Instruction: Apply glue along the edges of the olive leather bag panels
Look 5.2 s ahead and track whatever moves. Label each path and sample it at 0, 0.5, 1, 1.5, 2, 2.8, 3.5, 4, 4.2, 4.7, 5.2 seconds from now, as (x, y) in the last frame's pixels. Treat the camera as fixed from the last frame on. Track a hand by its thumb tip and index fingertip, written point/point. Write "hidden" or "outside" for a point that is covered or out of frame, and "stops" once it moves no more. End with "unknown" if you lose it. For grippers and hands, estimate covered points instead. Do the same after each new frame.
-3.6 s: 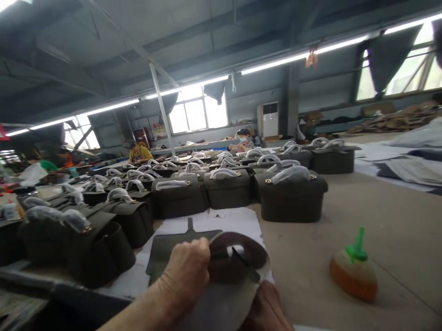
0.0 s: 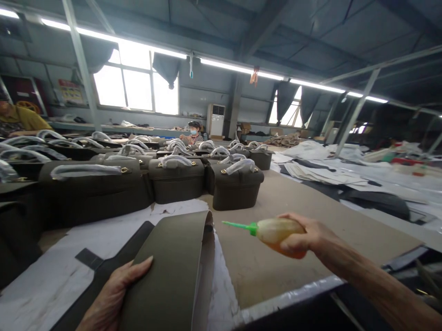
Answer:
amber glue bottle with green nozzle: (278, 234) (270, 223) (264, 226) (257, 226) (255, 235) (259, 238) (255, 233) (253, 239) (255, 243) (255, 236) (253, 239)
right hand: (283, 241)/(272, 225) (267, 216)/(271, 210) (259, 216)/(265, 217) (251, 225)/(262, 209) (251, 234)/(259, 216) (254, 240)/(261, 218) (248, 233)/(258, 214) (249, 240)/(257, 220) (249, 242)/(258, 221) (248, 237)/(258, 217) (248, 241)/(256, 222)

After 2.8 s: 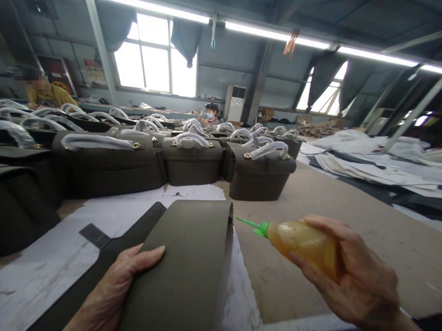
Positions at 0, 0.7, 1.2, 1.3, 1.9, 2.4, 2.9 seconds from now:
amber glue bottle with green nozzle: (302, 246) (295, 237) (292, 244) (294, 250) (294, 241) (290, 245) (289, 244)
folded olive leather bag panel: (183, 264) (182, 265) (182, 268) (181, 267) (181, 269) (181, 272) (180, 274)
right hand: (298, 248)/(311, 220) (288, 238)/(304, 213) (288, 246)/(302, 221) (289, 248)/(303, 223) (286, 242)/(302, 218) (285, 247)/(299, 223) (282, 242)/(296, 220)

